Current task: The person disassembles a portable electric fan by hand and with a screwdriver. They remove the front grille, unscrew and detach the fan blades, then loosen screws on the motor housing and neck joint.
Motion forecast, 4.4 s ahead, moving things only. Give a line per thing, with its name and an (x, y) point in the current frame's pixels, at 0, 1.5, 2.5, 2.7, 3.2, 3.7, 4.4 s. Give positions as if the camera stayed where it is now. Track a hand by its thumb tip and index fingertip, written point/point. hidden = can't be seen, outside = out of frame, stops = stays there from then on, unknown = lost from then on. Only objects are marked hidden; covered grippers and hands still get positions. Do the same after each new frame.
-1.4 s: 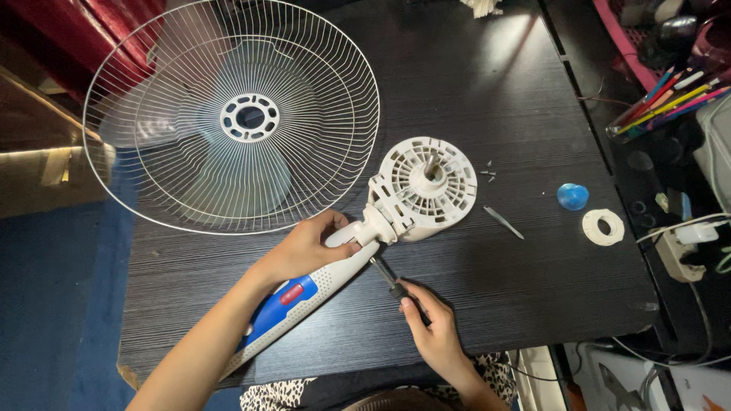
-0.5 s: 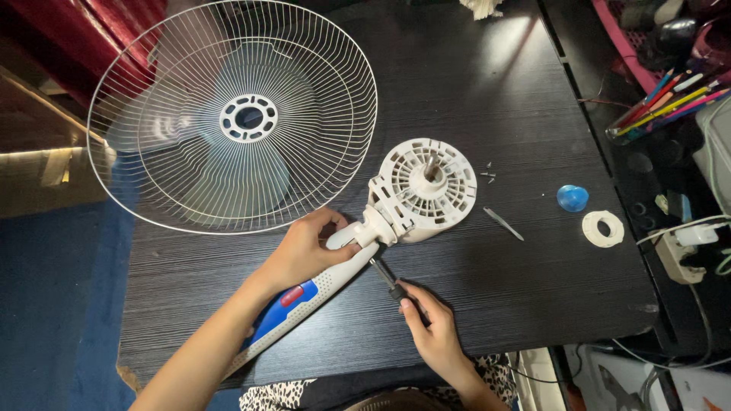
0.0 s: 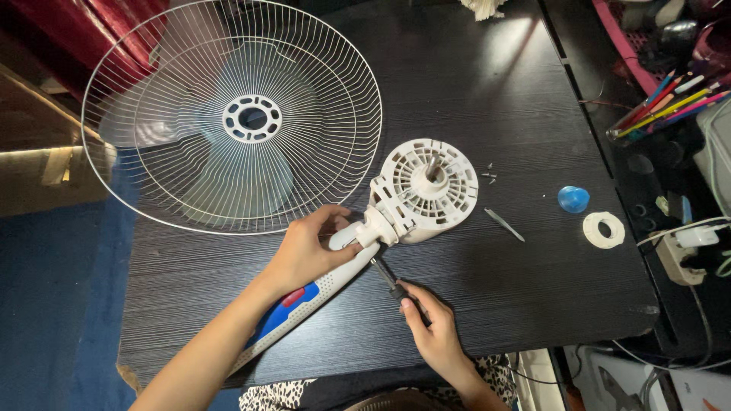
white fan body with motor and blue control panel: (349, 253) (347, 253) (332, 251) stops
left hand: (358, 250)/(348, 213) (357, 245)/(342, 200) (387, 284)/(400, 275) (384, 283)/(399, 271) (388, 282)/(399, 269) (396, 282)/(402, 263) (403, 288)/(399, 266)
right hand: (403, 302)/(400, 284) (396, 298)/(404, 282) (413, 305)/(417, 278) (414, 313)/(402, 299) (419, 310)/(410, 293) (426, 312)/(419, 291) (412, 319)/(421, 295)

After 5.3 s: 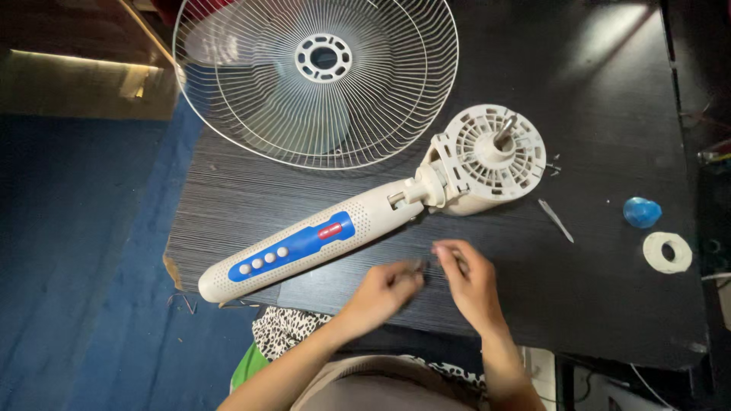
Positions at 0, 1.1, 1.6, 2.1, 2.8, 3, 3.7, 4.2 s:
black-handled screwdriver: (418, 268) (283, 187) (271, 182) (310, 187) (317, 219) (362, 311) (395, 296) (397, 295)
left hand: (418, 280)/(424, 271) (322, 181)/(343, 151) (318, 188)/(331, 152) (313, 193)/(321, 176) (320, 218)/(325, 197) (363, 295)/(391, 265) (419, 298)/(416, 259) (414, 303)/(416, 267)
right hand: (443, 254)/(438, 247) (418, 230)/(415, 233) (404, 231)/(417, 230) (407, 231)/(405, 236) (409, 247)/(423, 238) (409, 276)/(393, 271) (570, 183)/(581, 174) (572, 176)/(582, 172)

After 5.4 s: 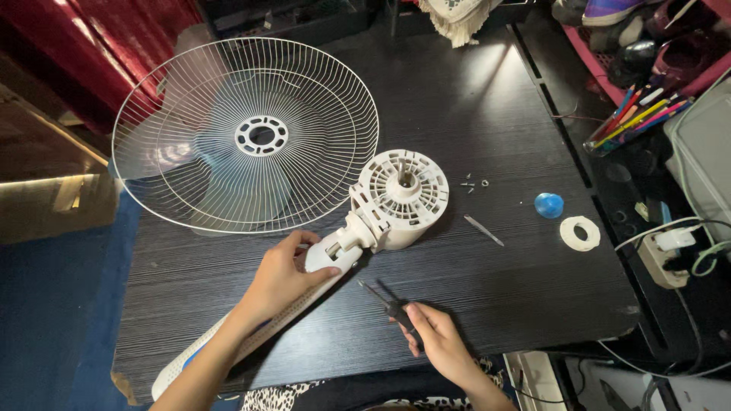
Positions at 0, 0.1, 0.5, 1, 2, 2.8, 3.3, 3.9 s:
black-handled screwdriver: (395, 311) (398, 307) (401, 304) (410, 298) (412, 302) (402, 299) (373, 266) (364, 261)
left hand: (337, 272)/(316, 239) (338, 273)/(319, 241) (342, 276)/(334, 243) (338, 278)/(321, 251) (343, 277)/(336, 241) (342, 277)/(342, 250) stops
right hand: (411, 307)/(394, 321) (415, 305)/(397, 318) (415, 305)/(402, 318) (425, 303)/(414, 315) (423, 304)/(415, 321) (389, 309)/(400, 295) (360, 266)/(364, 273) (356, 273)/(356, 277)

